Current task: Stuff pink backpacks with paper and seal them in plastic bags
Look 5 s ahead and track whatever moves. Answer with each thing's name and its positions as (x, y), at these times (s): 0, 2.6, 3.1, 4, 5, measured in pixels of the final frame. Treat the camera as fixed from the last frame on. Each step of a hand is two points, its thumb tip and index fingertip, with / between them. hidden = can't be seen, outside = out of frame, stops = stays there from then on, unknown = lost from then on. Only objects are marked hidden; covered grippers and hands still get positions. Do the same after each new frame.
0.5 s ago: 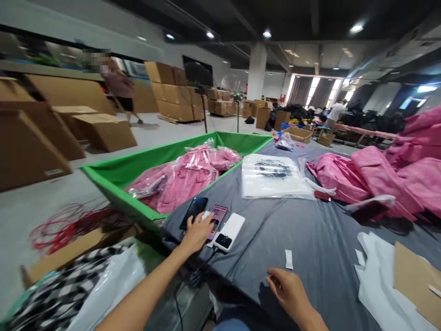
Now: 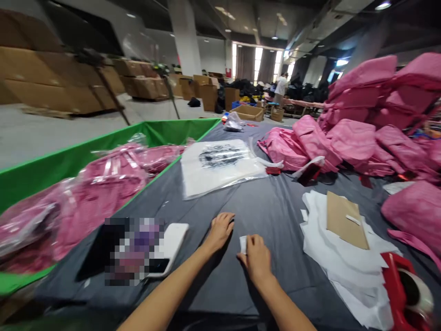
pink backpack: (315, 143) (260, 285) (258, 275) (257, 242) hidden
left hand: (231, 223)/(235, 217) (234, 257)/(224, 226) (218, 210)/(215, 201) (209, 179)/(209, 184) unknown

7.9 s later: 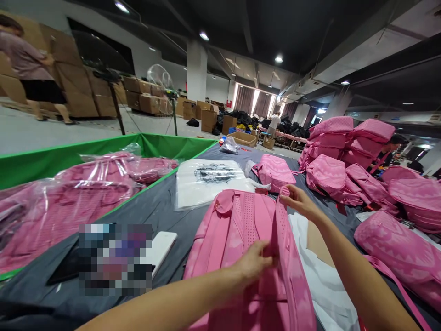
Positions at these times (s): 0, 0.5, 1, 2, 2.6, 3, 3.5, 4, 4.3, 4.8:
pink backpack: (245, 257) (240, 247) (240, 230) (238, 299) (240, 269) (238, 266) (241, 255) (241, 263) (238, 259) (243, 256)
left hand: (277, 257)/(279, 262) (258, 284)/(243, 294) (228, 186)/(226, 191) (229, 232)/(231, 224) (239, 212)/(236, 209) (254, 227)/(248, 213) (255, 230)/(255, 218) (248, 216)/(251, 207) (257, 268)/(256, 264) (247, 288)/(249, 281)
right hand: (278, 195)/(280, 195) (256, 205)/(257, 194) (255, 208)/(256, 197) (257, 234)/(257, 228) (247, 213)/(255, 210) (253, 208)/(254, 208) (259, 212)/(260, 205) (243, 259)/(239, 239) (240, 259)/(237, 244) (247, 253)/(242, 250)

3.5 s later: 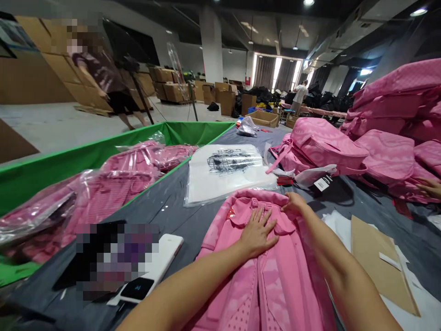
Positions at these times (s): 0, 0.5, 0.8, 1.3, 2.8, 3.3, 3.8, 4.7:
pink backpack: (258, 267) (255, 293) (253, 290) (259, 291) (251, 257) (255, 235) (252, 255) outside
clear printed plastic bag: hidden hidden hidden hidden (220, 167) (226, 169) (219, 169) (235, 268)
left hand: (276, 236)/(277, 219) (268, 217)/(272, 205) (281, 316)/(279, 303) (266, 325)/(269, 311) (267, 251)/(264, 220) (262, 245)/(265, 220) unknown
right hand: (282, 209)/(283, 201) (259, 285)/(255, 253) (257, 277)/(253, 254) (265, 290)/(257, 279) (245, 183)/(245, 186) (218, 188)/(222, 187) (240, 158)/(239, 160) outside/(264, 319)

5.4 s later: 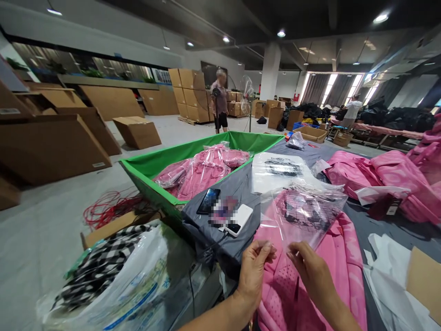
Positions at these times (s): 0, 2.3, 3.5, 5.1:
clear printed plastic bag: (302, 219) (298, 236) (309, 189) (305, 239)
left hand: (274, 239)/(272, 245) (245, 246)/(240, 251) (284, 188)/(285, 191) (241, 231)/(244, 222)
right hand: (292, 250)/(289, 252) (386, 279)/(381, 276) (354, 223)/(342, 218) outside/(372, 315)

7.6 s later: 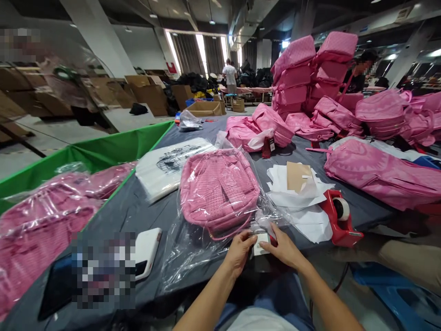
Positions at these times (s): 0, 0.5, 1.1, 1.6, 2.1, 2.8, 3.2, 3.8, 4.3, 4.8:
clear printed plastic bag: (214, 213) (214, 213) (214, 213) (214, 213) (214, 213) (214, 213) (214, 213) (226, 196) (222, 199) (226, 216)
dark red hang tag with barcode: (265, 243) (273, 256) (273, 252) (276, 253) (276, 256) hidden hidden hidden hidden hidden
white tissue paper strip: (267, 230) (265, 245) (267, 237) (271, 235) (272, 246) (268, 255) (271, 259) hidden hidden hidden
left hand: (259, 237)/(258, 235) (262, 238)/(255, 239) (268, 249)/(267, 254) (270, 247)/(264, 248) (279, 263)/(272, 274) (264, 253)/(274, 255) (267, 255)/(277, 258) unknown
right hand: (262, 240)/(263, 226) (274, 245)/(267, 250) (273, 247)/(272, 250) (278, 241)/(278, 247) (279, 245)/(279, 246) (290, 280)/(278, 265) (299, 253)/(288, 240) (285, 193)/(277, 191) (290, 226)/(285, 221) (296, 235)/(298, 237)

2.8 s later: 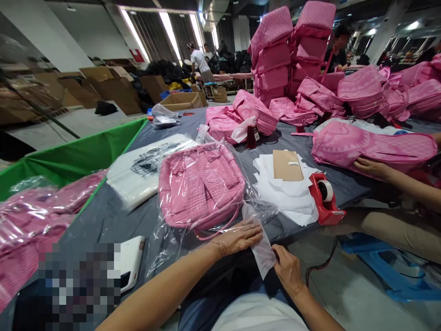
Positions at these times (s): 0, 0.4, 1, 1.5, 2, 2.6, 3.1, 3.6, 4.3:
clear printed plastic bag: (200, 207) (200, 207) (207, 193) (206, 195) (212, 212) (209, 223) (211, 221) (213, 217) (207, 210)
right hand: (282, 262)/(270, 251) (289, 237)/(276, 227) (268, 181)/(261, 180) (278, 213)/(274, 208) (285, 220)/(287, 221) (294, 237)/(294, 238) (275, 224)/(282, 228) (279, 216)/(282, 214) (285, 209)/(288, 214)

